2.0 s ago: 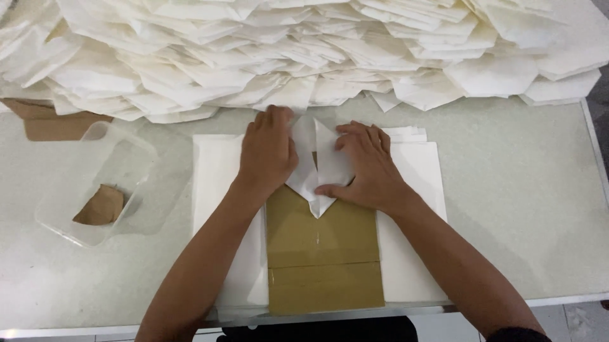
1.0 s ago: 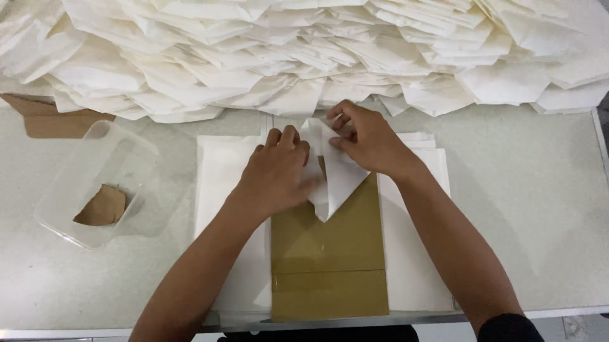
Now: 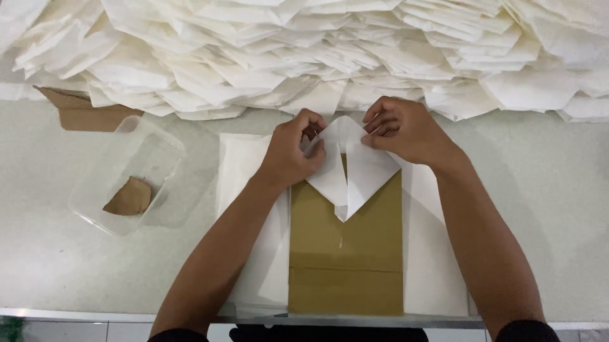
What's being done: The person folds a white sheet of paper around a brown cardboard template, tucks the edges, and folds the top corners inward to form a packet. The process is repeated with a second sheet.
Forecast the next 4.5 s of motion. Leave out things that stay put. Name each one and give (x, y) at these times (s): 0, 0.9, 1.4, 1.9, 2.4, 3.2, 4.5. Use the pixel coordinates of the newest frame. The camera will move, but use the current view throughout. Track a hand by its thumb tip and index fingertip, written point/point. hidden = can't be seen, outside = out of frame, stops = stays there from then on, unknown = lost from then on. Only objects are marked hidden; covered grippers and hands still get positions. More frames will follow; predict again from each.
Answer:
folded white paper packet: (346, 169) (340, 182) (339, 182) (341, 184) (341, 175) (339, 174) (336, 157)
left hand: (320, 143)/(322, 129) (311, 153)/(314, 140) (310, 153)/(312, 154) (309, 173)/(317, 172) (327, 190)/(323, 190) (332, 198)/(334, 179) (317, 164)/(320, 156)
right hand: (366, 142)/(364, 126) (343, 151)/(338, 151) (348, 168)/(347, 169) (354, 223)/(349, 178) (353, 184)/(359, 185) (349, 182)/(347, 173) (352, 160)/(348, 153)

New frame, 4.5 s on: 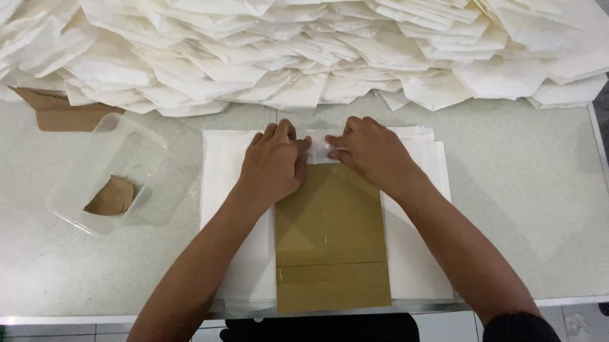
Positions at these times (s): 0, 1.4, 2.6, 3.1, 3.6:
brown cardboard folding template: (330, 231) (326, 219) (329, 139) (387, 174) (392, 165)
folded white paper packet: (320, 149) (324, 141) (255, 77) (208, 97) (322, 194)
left hand: (301, 156)/(304, 149) (313, 137)/(314, 142) (238, 66)/(225, 96) (105, 42)/(119, 62) (291, 106)/(275, 125)
right hand: (336, 152)/(332, 145) (329, 126)/(338, 144) (360, 129)/(353, 99) (423, 158)/(412, 94) (364, 101)/(354, 124)

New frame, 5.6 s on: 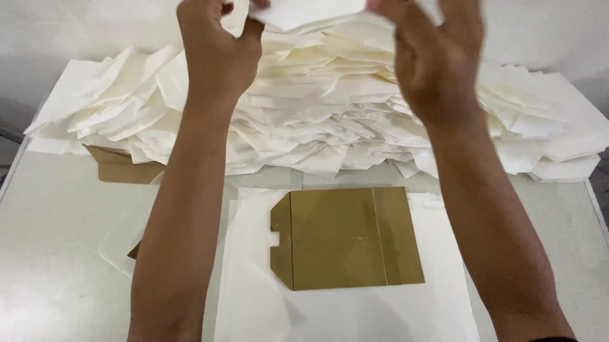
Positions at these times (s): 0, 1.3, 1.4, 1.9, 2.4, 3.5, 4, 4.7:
brown cardboard folding template: (347, 238) (348, 244) (349, 244) (355, 253) (353, 250) (413, 240) (401, 240) (363, 229)
white paper sheet: (343, 302) (343, 302) (343, 302) (343, 302) (343, 302) (343, 302) (305, 272) (292, 266)
left hand: (255, 24)/(264, 16) (294, 225)/(305, 190) (295, 226)/(306, 192) (318, 209)/(309, 190) (315, 211)/(305, 197) (280, 241)/(278, 218) (285, 224)/(273, 216) (285, 212)/(278, 195)
right hand: (397, 12)/(366, 11) (381, 238)/(376, 194) (377, 243)/(373, 202) (306, 301)/(309, 249) (298, 296)/(308, 257) (516, 208)/(518, 221) (478, 186)/(481, 204) (416, 184)/(428, 170)

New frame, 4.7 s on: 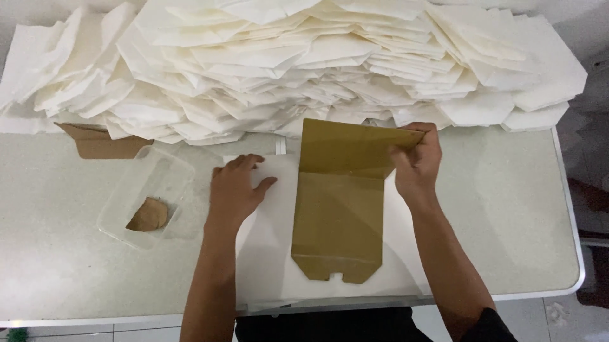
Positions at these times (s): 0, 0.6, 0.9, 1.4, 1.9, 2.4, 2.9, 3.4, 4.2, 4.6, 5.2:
brown cardboard folding template: (343, 193) (336, 189) (328, 187) (323, 182) (322, 182) (322, 182) (322, 181) (322, 182) (323, 183) (324, 181) (324, 177)
white paper sheet: (281, 228) (278, 231) (270, 234) (263, 226) (263, 226) (263, 226) (263, 226) (267, 235) (259, 238) (257, 240) (254, 240)
left hand: (271, 179)/(263, 163) (234, 211)/(224, 205) (229, 198)/(224, 191) (307, 245)/(304, 231) unknown
right hand: (391, 146)/(403, 133) (382, 139)/(392, 123) (378, 133)/(384, 116) (372, 131)/(383, 97) (373, 132)/(381, 100) (368, 133)/(371, 116) (365, 134)/(369, 121) (365, 135)/(370, 126) (367, 136)/(371, 126) (369, 130)/(368, 124) (368, 125)/(365, 113)

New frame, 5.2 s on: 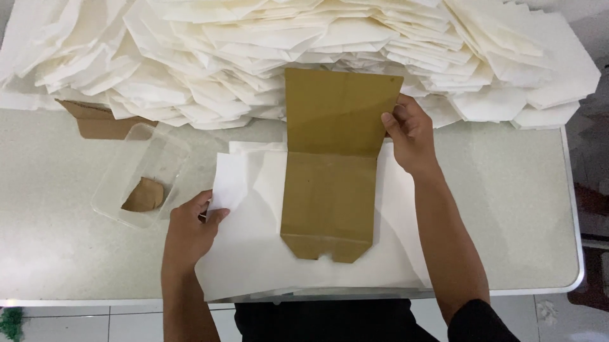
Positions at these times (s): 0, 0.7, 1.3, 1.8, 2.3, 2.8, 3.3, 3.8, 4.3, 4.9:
brown cardboard folding template: (333, 164) (330, 168) (327, 164) (331, 140) (331, 142) (331, 147) (330, 151) (337, 151) (337, 156) (333, 158)
white paper sheet: (269, 220) (279, 221) (276, 223) (328, 211) (336, 213) (335, 225) (339, 230) (334, 228) (316, 237) (319, 225)
left hand: (224, 209)/(220, 195) (223, 210)/(217, 197) (247, 209)/(249, 195) (352, 207)/(332, 178) (307, 201)/(299, 170) (290, 184)/(275, 166) (297, 185)/(290, 165) (292, 198)/(268, 176) (266, 170)/(293, 163) (299, 191)/(285, 166)
right hand: (380, 112)/(379, 100) (378, 126)/(382, 100) (376, 123)/(380, 99) (374, 122)/(384, 98) (374, 124)/(381, 105) (376, 127)/(384, 106) (380, 127)/(388, 106) (382, 122)/(387, 103) (392, 119)/(399, 97) (375, 121)/(381, 103)

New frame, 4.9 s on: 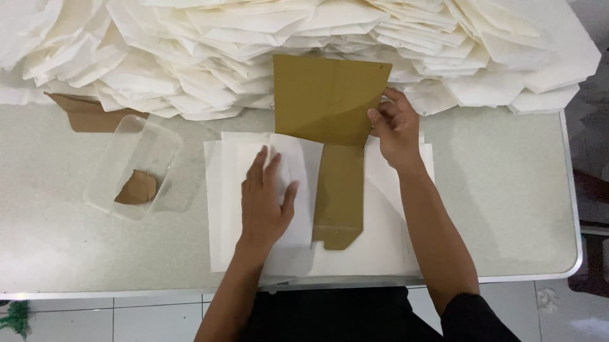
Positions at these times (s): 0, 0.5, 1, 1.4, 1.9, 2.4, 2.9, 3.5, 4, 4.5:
white paper sheet: (300, 209) (311, 209) (295, 212) (298, 211) (304, 206) (309, 206) (307, 210) (312, 209) stops
left hand: (292, 181)/(277, 156) (317, 194)/(288, 164) (275, 173)/(270, 161) (286, 178)/(269, 163) (318, 211)/(296, 169) (329, 204)/(304, 173) (298, 188)/(300, 167) (306, 183)/(297, 158) (310, 186)/(298, 157) (307, 181)/(298, 158)
right hand: (369, 109)/(374, 90) (361, 108)/(366, 89) (377, 105)/(383, 87) (370, 110)/(375, 96) (367, 106)/(373, 93) (360, 106)/(367, 92) (361, 107)/(369, 93) (363, 111)/(370, 87) (378, 157)/(391, 137) (389, 170)/(418, 142)

